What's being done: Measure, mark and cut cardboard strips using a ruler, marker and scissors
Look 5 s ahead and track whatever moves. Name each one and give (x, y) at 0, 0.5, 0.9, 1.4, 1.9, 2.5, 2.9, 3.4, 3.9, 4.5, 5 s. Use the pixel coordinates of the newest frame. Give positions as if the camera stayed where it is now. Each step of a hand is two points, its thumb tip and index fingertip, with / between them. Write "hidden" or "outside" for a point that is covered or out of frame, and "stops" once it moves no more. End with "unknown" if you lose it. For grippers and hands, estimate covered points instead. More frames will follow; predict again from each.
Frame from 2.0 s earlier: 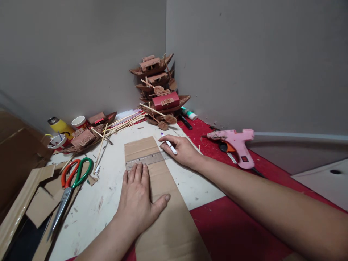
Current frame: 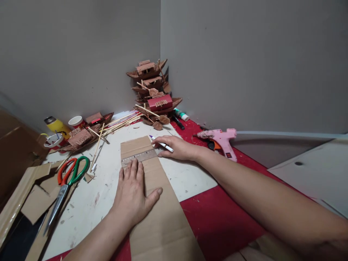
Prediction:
white marker with purple tip: (162, 145) (160, 143) (160, 143) (160, 144) (161, 144) (160, 146) (160, 146) (160, 146) (162, 138) (154, 129) (153, 130)
right hand: (159, 154)/(152, 146) (157, 152)/(150, 144) (157, 152)/(150, 145) (157, 151)/(150, 145) (158, 150)/(151, 145) (156, 151)/(151, 147) (156, 151)/(151, 147) (156, 150)/(151, 146) (155, 141)/(150, 138) (145, 133)/(149, 135) (144, 135)/(148, 139)

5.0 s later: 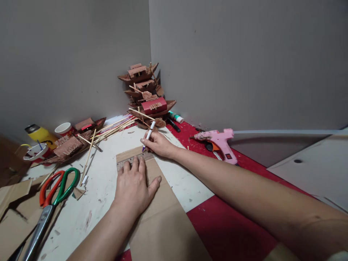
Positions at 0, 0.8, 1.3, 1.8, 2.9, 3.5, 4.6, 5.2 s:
clear plastic ruler: (139, 158) (139, 158) (139, 158) (140, 159) (147, 171) stops
white marker with purple tip: (149, 135) (148, 136) (148, 136) (154, 131) (169, 142) (168, 144) (157, 148) (156, 148)
right hand: (140, 140)/(144, 144) (139, 141)/(144, 145) (140, 142)/(144, 145) (143, 134)/(143, 137) (157, 142)/(154, 149) (154, 145)/(152, 149) (148, 153)/(153, 157) (148, 153)/(152, 158)

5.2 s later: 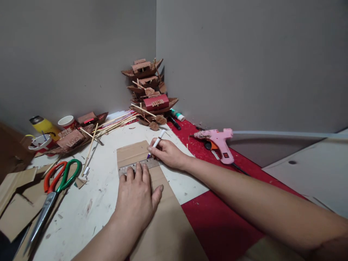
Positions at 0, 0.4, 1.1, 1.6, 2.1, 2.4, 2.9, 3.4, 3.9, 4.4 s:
clear plastic ruler: (144, 165) (144, 165) (144, 165) (149, 170) (154, 179) stops
white marker with purple tip: (156, 144) (157, 143) (157, 143) (162, 138) (163, 140) (164, 140) (166, 140) (161, 147) (159, 152) (158, 152)
right hand: (147, 148)/(152, 152) (148, 148)/(152, 153) (148, 147)/(152, 151) (152, 142)/(151, 145) (153, 143)/(152, 147) (153, 144)/(152, 147) (153, 144)/(152, 146) (150, 155)/(154, 157) (152, 160)/(156, 164) (151, 161)/(156, 165)

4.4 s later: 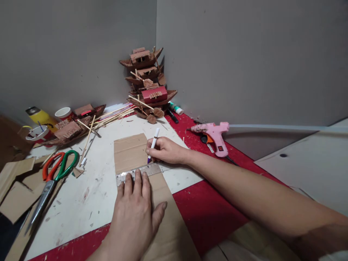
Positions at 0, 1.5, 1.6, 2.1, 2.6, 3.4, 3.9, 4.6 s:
clear plastic ruler: (148, 170) (151, 175) (151, 179) (154, 186) (153, 182) stops
white marker with purple tip: (153, 144) (164, 130) (167, 132) (171, 144) (173, 140) (166, 145) (167, 148) (162, 154)
left hand: (159, 201)/(145, 175) (159, 207)/(146, 180) (159, 211)/(147, 183) (163, 225)/(149, 191) (162, 217)/(148, 186) (164, 218)/(150, 187) (167, 220)/(151, 188) (164, 219)/(151, 188)
right hand: (146, 152)/(150, 157) (150, 134)/(152, 138) (151, 138)/(153, 140) (155, 150)/(155, 150) (159, 146)/(157, 147) (154, 151)/(157, 154) (154, 157)/(157, 160) (156, 163)/(156, 169)

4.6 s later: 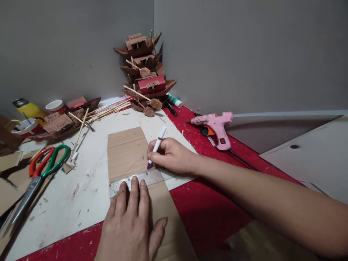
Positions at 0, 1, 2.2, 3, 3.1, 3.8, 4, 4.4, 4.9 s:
clear plastic ruler: (150, 178) (150, 177) (156, 188) (155, 192) stops
white marker with purple tip: (157, 146) (158, 147) (162, 139) (170, 142) (172, 143) (171, 148) (171, 149) (164, 156) (161, 161)
left hand: (158, 218)/(145, 184) (158, 216)/(145, 182) (156, 222)/(147, 193) (159, 226)/(149, 198) (159, 228)/(150, 198) (167, 237)/(152, 197) (166, 234)/(151, 197) stops
right hand: (150, 157)/(151, 163) (151, 156)/(151, 162) (146, 144)/(143, 147) (149, 151)/(145, 152) (149, 152)/(146, 154) (148, 158)/(144, 162) (148, 160)/(145, 164) (155, 170)/(156, 175) (152, 171)/(157, 180)

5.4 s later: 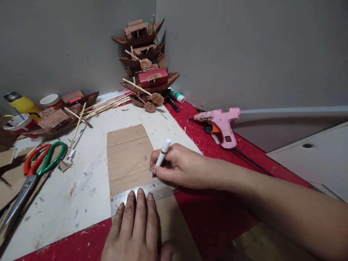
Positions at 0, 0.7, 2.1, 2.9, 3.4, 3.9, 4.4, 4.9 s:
clear plastic ruler: (156, 191) (156, 192) (163, 208) (162, 207) (161, 206) (163, 206) (165, 205) (161, 207)
white marker with purple tip: (162, 157) (167, 146) (170, 160) (168, 169) (165, 171) (175, 147) (187, 125) (195, 116)
left hand: (166, 237)/(151, 199) (165, 236)/(151, 199) (168, 250)/(155, 215) (169, 249)/(156, 215) (171, 252)/(155, 214) unknown
right hand: (153, 168)/(159, 177) (153, 162)/(154, 166) (160, 179)/(160, 187) (161, 186)/(163, 195) (161, 188)/(164, 197) (157, 164)/(158, 168) (164, 127)/(157, 130) (176, 104)/(165, 114)

